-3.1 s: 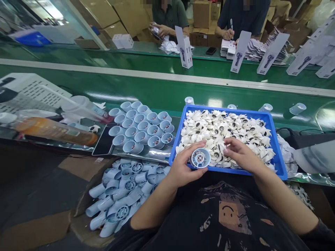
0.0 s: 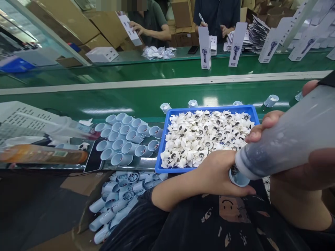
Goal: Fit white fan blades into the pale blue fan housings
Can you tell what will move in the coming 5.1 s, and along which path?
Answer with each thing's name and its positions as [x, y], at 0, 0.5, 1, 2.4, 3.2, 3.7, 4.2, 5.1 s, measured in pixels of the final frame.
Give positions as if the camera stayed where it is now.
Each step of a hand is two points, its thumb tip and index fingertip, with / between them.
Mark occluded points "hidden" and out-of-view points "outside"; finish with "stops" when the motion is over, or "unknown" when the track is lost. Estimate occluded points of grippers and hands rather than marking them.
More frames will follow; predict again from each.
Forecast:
pale blue fan housing: [239, 176] [173, 155] [159, 156] [147, 115] [152, 114] stops
pale blue fan housing: [155, 131] [155, 131] [155, 131] [155, 131] [158, 130] [160, 130] [177, 139] [244, 170]
translucent dispenser bottle with green cap: [291, 134] [313, 139] [313, 139] [313, 139] [313, 139] [322, 122] [330, 105] [308, 129]
left hand: [256, 189]/[253, 169] [188, 167]/[187, 143] [181, 161]/[172, 146] [164, 122]/[153, 109] [186, 105]/[183, 103] [161, 134]/[158, 127] [176, 146]/[177, 128] [260, 183]/[252, 167]

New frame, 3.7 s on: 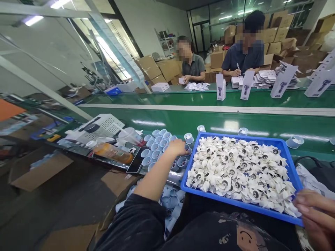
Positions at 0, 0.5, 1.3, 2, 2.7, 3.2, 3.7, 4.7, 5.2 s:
pale blue fan housing: [187, 149] [206, 162] [275, 215] [218, 163] [216, 166] [235, 191] [228, 194] [190, 141] [192, 147]
white fan blade: hidden hidden hidden hidden [260, 170] [244, 179] [231, 194] hidden hidden
left hand: [188, 153]/[186, 146] [203, 169]/[207, 152] [298, 239]/[285, 213] [228, 171]/[221, 156] [227, 177]/[220, 156] [241, 194]/[245, 179] [239, 210]/[235, 178] [193, 143]/[193, 137] [178, 150]/[180, 141]

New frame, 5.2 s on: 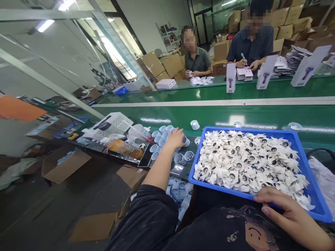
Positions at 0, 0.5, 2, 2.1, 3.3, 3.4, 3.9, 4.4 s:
pale blue fan housing: [185, 141] hidden [236, 161] [235, 161] [246, 189] [245, 191] [240, 179] [240, 180]
white fan blade: hidden hidden hidden hidden [251, 168] [250, 170] [258, 178] [241, 178]

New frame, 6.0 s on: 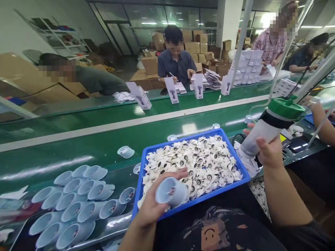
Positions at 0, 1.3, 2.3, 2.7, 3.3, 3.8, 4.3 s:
pale blue fan housing: [171, 192] [171, 190] [172, 195] [171, 197] [185, 199] [181, 200] [179, 199]
white fan blade: hidden hidden hidden hidden [197, 189] [184, 197] [181, 197]
left hand: [165, 209]/[177, 178] [182, 194]/[174, 174] [184, 200]/[177, 179] [184, 202]/[175, 185] [195, 208]/[189, 184] [192, 204]/[186, 182] [186, 202]/[183, 181]

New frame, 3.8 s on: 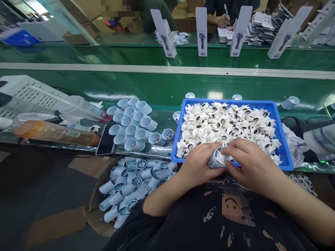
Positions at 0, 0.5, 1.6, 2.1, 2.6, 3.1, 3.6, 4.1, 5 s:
pale blue fan housing: [217, 158] [218, 157] [166, 116] stops
pale blue fan housing: hidden hidden [147, 108] [171, 122] [213, 147] [261, 170] [265, 171] [216, 145] [230, 157]
translucent dispenser bottle with green cap: [321, 142] [321, 142] [321, 142] [321, 142] outside hidden outside outside outside
white fan blade: [220, 156] [220, 156] [165, 114] stops
left hand: [225, 165]/[225, 145] [223, 162]/[226, 143] [152, 110]/[148, 98] unknown

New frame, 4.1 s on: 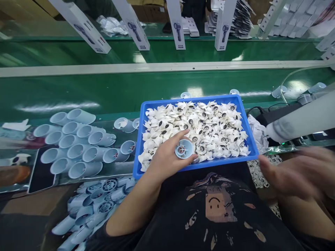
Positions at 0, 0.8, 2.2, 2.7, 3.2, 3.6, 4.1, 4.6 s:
pale blue fan housing: [184, 149] [200, 158] [159, 96] stops
pale blue fan housing: [128, 147] [128, 147] [128, 147] [107, 139] [206, 163] [233, 172] [231, 168] [186, 144]
translucent dispenser bottle with green cap: [304, 119] [304, 119] [304, 119] [304, 119] [305, 129] [305, 131] [303, 126] [290, 132]
left hand: [197, 153]/[191, 131] [208, 169]/[206, 146] [102, 122]/[107, 114] [125, 140]/[108, 132] [215, 173]/[213, 149] [247, 180]/[240, 167] [240, 185]/[242, 154] [192, 154]/[187, 129]

